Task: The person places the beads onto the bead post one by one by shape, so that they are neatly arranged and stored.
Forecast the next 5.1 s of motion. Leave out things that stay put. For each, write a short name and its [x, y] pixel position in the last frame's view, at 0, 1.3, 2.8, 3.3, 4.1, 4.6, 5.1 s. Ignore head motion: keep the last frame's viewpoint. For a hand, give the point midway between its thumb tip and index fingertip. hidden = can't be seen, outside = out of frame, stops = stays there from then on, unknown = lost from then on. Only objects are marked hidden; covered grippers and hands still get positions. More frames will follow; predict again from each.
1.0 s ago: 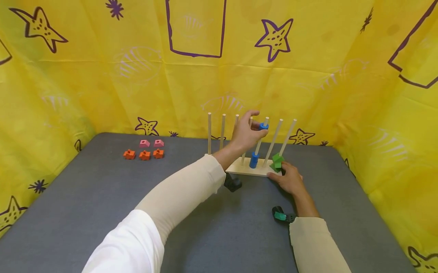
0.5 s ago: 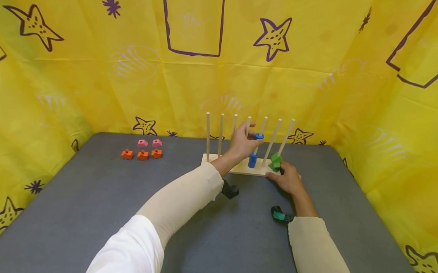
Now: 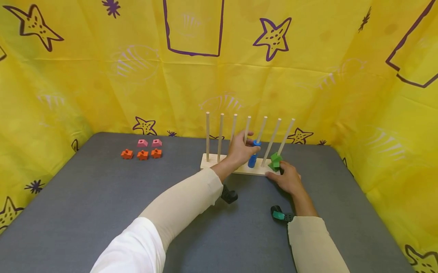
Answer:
orange star bead: [127, 154] [127, 154] [127, 154] [127, 154] [127, 154] [125, 148] [144, 127]
left hand: [255, 140] [245, 153] [126, 134] [115, 140] [124, 154] [122, 147] [144, 126]

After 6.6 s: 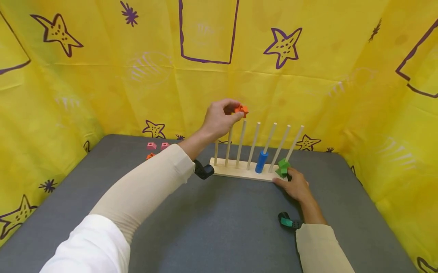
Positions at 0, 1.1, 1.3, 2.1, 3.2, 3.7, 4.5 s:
orange star bead: [242, 111] [244, 127] [243, 133] [239, 150] [237, 165] stops
left hand: [241, 109] [240, 120] [239, 126] [237, 148] [232, 160] [222, 160] [181, 144]

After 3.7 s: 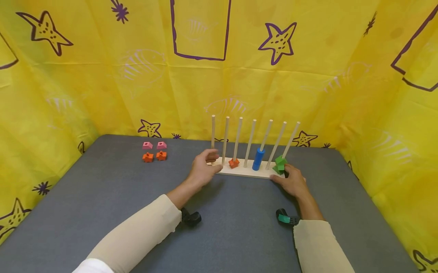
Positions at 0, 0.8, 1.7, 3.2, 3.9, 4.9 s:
orange star bead: [148, 157] [148, 157] [148, 157] [161, 139] [190, 121] [238, 110]
left hand: [218, 158] [176, 143] [140, 147] [158, 137] [188, 120] [238, 108]

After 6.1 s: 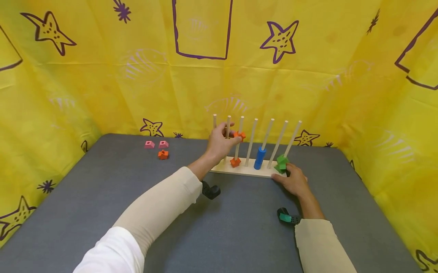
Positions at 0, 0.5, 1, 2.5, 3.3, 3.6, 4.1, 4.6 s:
orange star bead: [240, 136] [238, 147] [237, 157] stops
orange star bead: [164, 155] [164, 155] [164, 155] [164, 155] [164, 155] [166, 155] [178, 139] [197, 122]
left hand: [236, 131] [234, 143] [231, 147] [160, 137] [162, 155] [164, 154] [177, 137] [196, 120]

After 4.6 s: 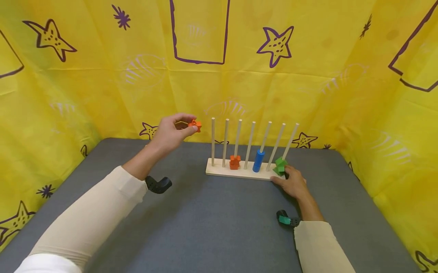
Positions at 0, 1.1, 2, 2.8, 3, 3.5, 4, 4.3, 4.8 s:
orange star bead: [195, 125] [239, 111] [239, 128] [237, 147] [236, 150] [236, 153] stops
left hand: [194, 123] [239, 109] [237, 119] [234, 140] [233, 142] [230, 148] [214, 152] [194, 149] [165, 145]

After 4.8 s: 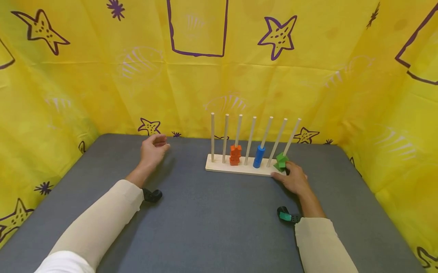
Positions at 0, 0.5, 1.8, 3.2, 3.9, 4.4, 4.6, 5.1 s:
pink bead: [162, 144] [162, 144] [166, 141] [209, 108] [215, 116] [214, 132] [214, 139] [214, 151]
left hand: [164, 141] [159, 141] [162, 142] [205, 105] [211, 115] [211, 131] [211, 138] [210, 151]

